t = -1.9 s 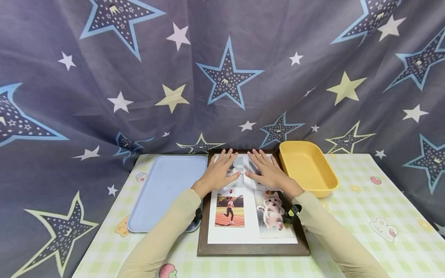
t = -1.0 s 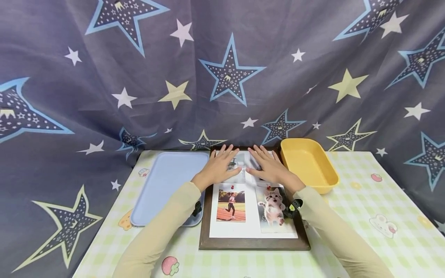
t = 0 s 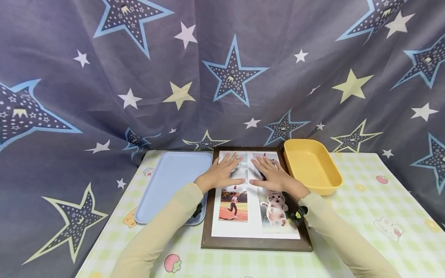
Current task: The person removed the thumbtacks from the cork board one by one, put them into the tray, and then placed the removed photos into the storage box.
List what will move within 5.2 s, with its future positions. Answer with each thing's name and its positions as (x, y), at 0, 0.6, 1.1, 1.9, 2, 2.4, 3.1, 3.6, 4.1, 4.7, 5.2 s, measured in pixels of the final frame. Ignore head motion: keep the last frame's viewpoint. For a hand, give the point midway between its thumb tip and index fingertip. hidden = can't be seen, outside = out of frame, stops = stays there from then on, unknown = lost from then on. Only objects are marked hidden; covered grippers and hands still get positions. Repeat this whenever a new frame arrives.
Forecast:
left hand: (238, 167) (237, 169) (235, 171) (230, 180) (230, 181) (231, 184) (230, 186) stops

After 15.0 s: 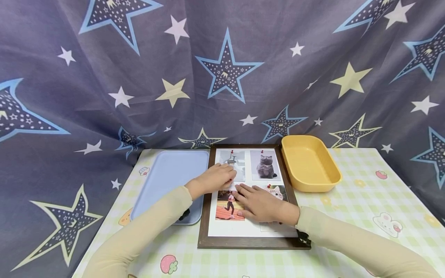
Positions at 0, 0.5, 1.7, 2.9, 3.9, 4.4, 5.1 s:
red thumbtack: hidden (228, 179) (198, 164) hidden hidden hidden hidden
left hand: (226, 180) (222, 178) (194, 163) (176, 159) (174, 162) stops

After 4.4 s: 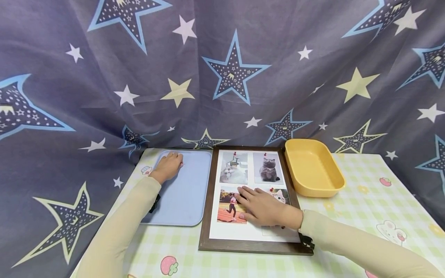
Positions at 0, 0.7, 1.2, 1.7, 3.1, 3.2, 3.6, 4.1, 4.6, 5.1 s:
left hand: (176, 163) (176, 163) (176, 164) (177, 164) (183, 157) (186, 157) (197, 158) (212, 167) (217, 175) (218, 178)

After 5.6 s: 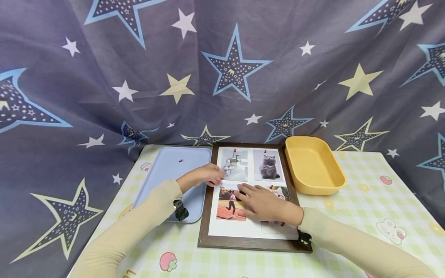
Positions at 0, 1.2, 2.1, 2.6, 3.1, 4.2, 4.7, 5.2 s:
photo of a runner on a track: (232, 203) (232, 203) (232, 203) (232, 203) (232, 203) (233, 202) (232, 199) (231, 190)
left hand: (218, 176) (219, 178) (219, 189) (219, 191) (216, 192) (219, 192) (219, 187) (214, 177)
right hand: (231, 201) (230, 201) (231, 200) (242, 185) (290, 152) unknown

